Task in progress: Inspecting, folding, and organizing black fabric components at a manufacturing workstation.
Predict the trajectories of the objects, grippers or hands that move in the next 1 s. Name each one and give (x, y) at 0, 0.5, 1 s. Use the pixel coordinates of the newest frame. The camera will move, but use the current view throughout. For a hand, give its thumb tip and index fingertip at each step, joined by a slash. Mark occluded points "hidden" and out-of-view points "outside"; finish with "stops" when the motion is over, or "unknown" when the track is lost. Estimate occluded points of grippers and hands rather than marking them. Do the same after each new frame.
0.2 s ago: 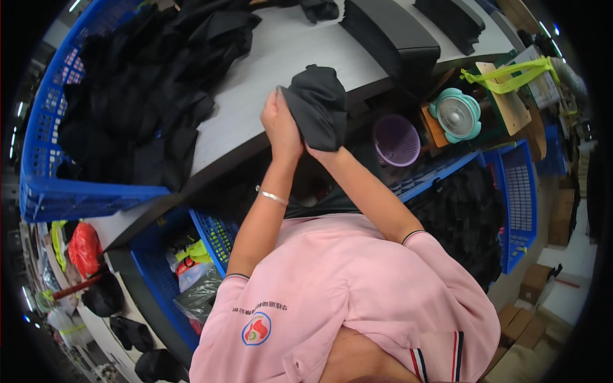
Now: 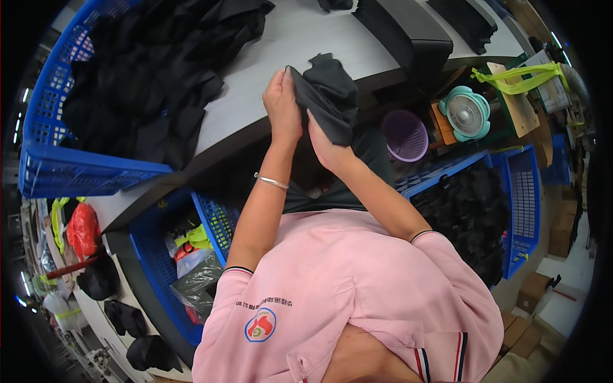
black fabric piece: (328, 99) (302, 121) (328, 130)
left hand: (286, 71)/(297, 82) (276, 71)/(282, 83) (302, 98)/(319, 98)
right hand: (313, 99)/(308, 83) (332, 118)/(356, 90) (323, 68)/(319, 76)

